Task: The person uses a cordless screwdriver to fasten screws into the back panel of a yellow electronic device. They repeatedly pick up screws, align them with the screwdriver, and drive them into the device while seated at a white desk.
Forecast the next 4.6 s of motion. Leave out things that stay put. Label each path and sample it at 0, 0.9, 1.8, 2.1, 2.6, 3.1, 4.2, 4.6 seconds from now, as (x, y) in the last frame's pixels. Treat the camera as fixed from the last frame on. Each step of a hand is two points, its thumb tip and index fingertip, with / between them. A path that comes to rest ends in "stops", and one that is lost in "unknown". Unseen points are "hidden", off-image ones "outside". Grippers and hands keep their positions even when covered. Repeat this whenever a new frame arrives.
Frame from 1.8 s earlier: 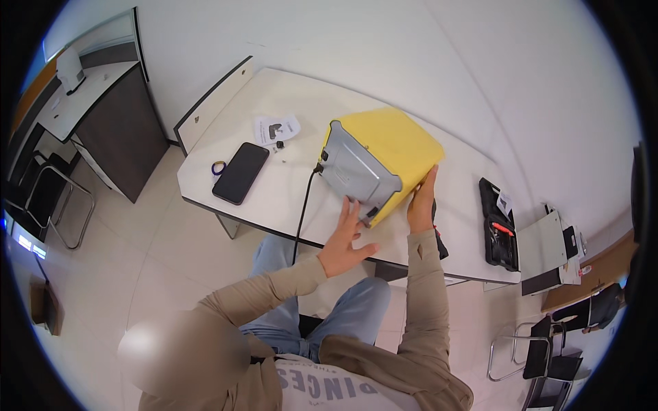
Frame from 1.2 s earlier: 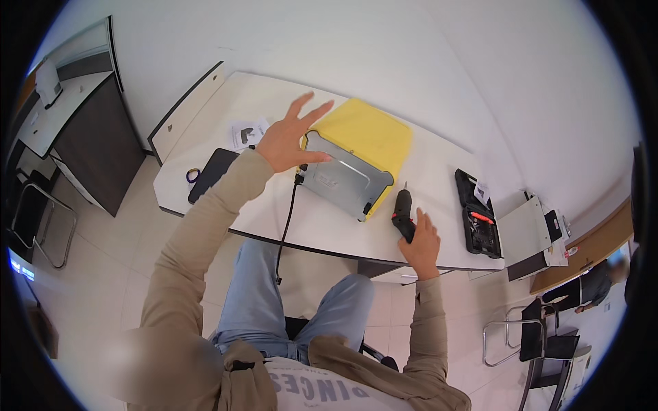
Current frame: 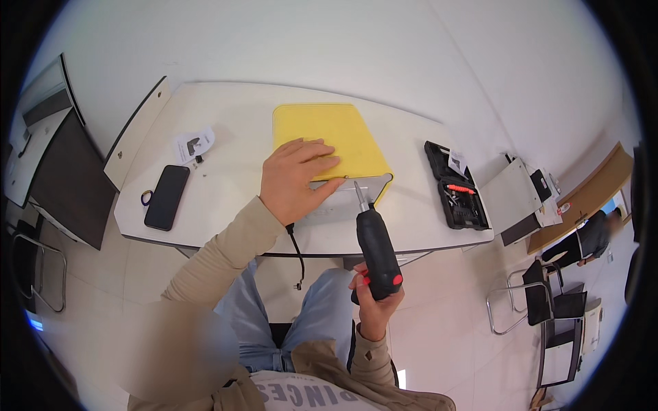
right hand: (356, 281)/(367, 265) (351, 276)/(359, 264) (352, 282)/(383, 245) (353, 279)/(385, 245) (355, 277)/(383, 247) (356, 275)/(380, 250) (362, 285)/(379, 260) (358, 279)/(375, 255)

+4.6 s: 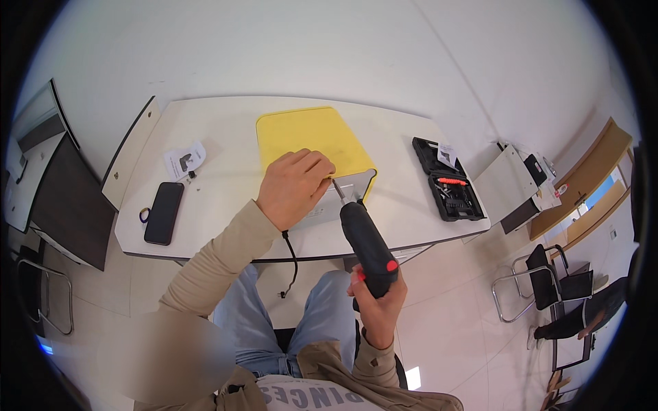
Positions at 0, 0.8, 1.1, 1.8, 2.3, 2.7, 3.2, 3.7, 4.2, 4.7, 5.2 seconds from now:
yellow electronic device with grey back panel: (315, 157) (315, 159) (316, 160) (316, 161) (316, 161) (316, 161) (315, 160) (312, 158) (309, 163) (306, 167) (306, 167)
black and red cordless screwdriver: (367, 245) (365, 245) (366, 242) (366, 242) (372, 240) (370, 240) (364, 239) (358, 239) (367, 244) (393, 239) (393, 204)
right hand: (352, 278)/(367, 253) (351, 277)/(368, 250) (350, 274)/(368, 248) (347, 271)/(371, 243) (350, 270)/(373, 243) (350, 270)/(373, 245) (347, 268)/(368, 243) (342, 268)/(364, 243) (351, 271)/(372, 249) (382, 259)/(403, 241) (385, 220)/(406, 202)

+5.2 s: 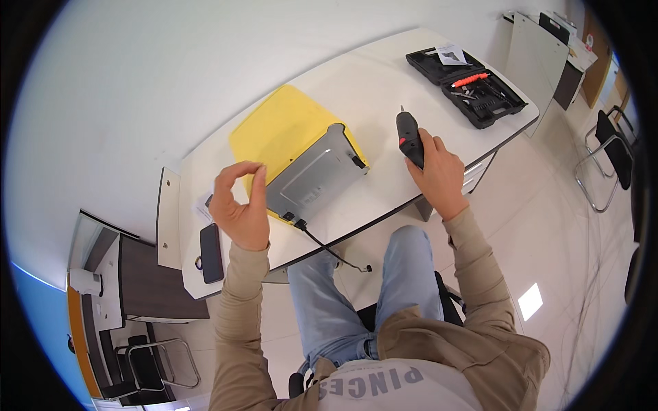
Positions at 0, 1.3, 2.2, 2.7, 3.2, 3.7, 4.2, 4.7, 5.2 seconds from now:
yellow electronic device with grey back panel: (299, 153) (299, 153) (299, 153) (298, 150) (296, 152) (296, 151) (294, 151) (301, 148) (309, 143)
left hand: (259, 171)/(252, 166) (241, 209)/(238, 200) (276, 173)/(263, 154) (279, 177)/(270, 157) (270, 175)/(271, 161) (269, 175)/(272, 163) (270, 178)/(272, 162) (236, 221)/(235, 214) (263, 205)/(263, 203)
right hand: (410, 161)/(422, 131) (338, 152)/(321, 114) (309, 148)/(300, 124) (312, 150)/(311, 130) (308, 148)/(308, 133) (317, 163)/(301, 152) (324, 167)/(304, 150) (343, 162)/(317, 142) (351, 146)/(336, 124)

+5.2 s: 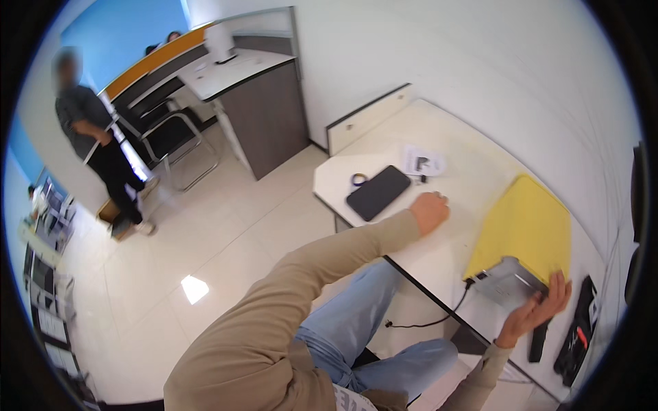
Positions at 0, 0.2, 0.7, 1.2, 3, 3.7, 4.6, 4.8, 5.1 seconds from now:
yellow electronic device with grey back panel: (519, 242) (515, 239) (521, 242) (533, 246) (542, 249) (537, 247) stops
black and red cordless screwdriver: (538, 340) (538, 340) (538, 340) (538, 340) (538, 340) (538, 340) (540, 310) (543, 316) (531, 357)
left hand: (436, 215)/(436, 214) (433, 212)/(435, 210) (454, 217)/(455, 212) (507, 277)/(519, 276) (518, 267)/(529, 260) (521, 268)/(534, 253) (523, 267)/(538, 253) (525, 268)/(540, 254) (526, 273)/(541, 257)
right hand: (543, 292)/(555, 272) (542, 290)/(555, 269) (533, 285)/(545, 266) (522, 286)/(538, 265) (520, 286)/(537, 263) (521, 289)/(539, 265) (523, 332)/(545, 315) (528, 332)/(547, 321) (508, 367)/(520, 356)

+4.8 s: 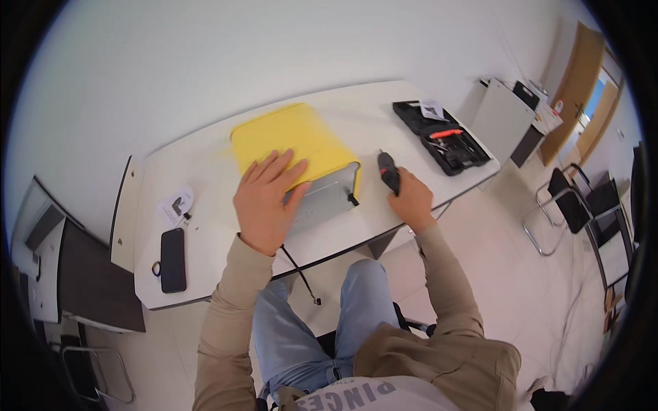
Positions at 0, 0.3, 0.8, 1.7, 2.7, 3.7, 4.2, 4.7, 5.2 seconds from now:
black and red cordless screwdriver: (389, 173) (410, 210) (372, 240) (369, 240) (369, 238) (362, 243) (361, 240) (366, 236) (367, 236)
right hand: (394, 193)/(398, 170) (402, 238)/(401, 219) (369, 275)/(374, 247) (365, 277)/(370, 246) (364, 276)/(371, 245) (359, 280)/(368, 245) (358, 278)/(370, 239) (355, 273)/(377, 228) (360, 270)/(380, 226)

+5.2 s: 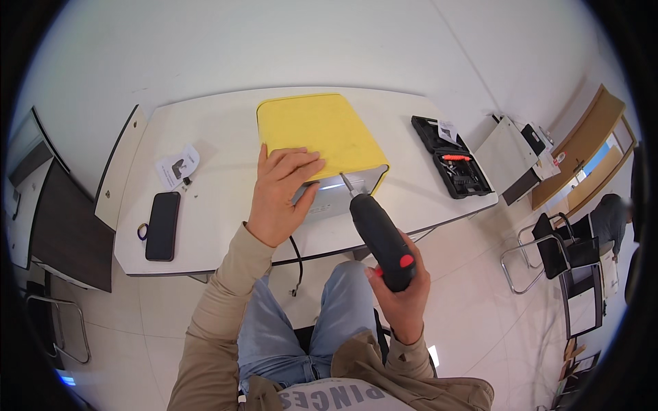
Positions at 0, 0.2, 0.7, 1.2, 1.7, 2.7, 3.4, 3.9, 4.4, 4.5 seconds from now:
left hand: (311, 188)/(323, 166) (311, 189)/(322, 166) (311, 188)/(323, 167) (319, 183)/(332, 167) stops
right hand: (367, 271)/(395, 231) (365, 272)/(393, 233) (370, 272)/(395, 234) (370, 272)/(396, 231) (382, 271)/(405, 228) (377, 272)/(402, 229) (370, 272)/(396, 228) stops

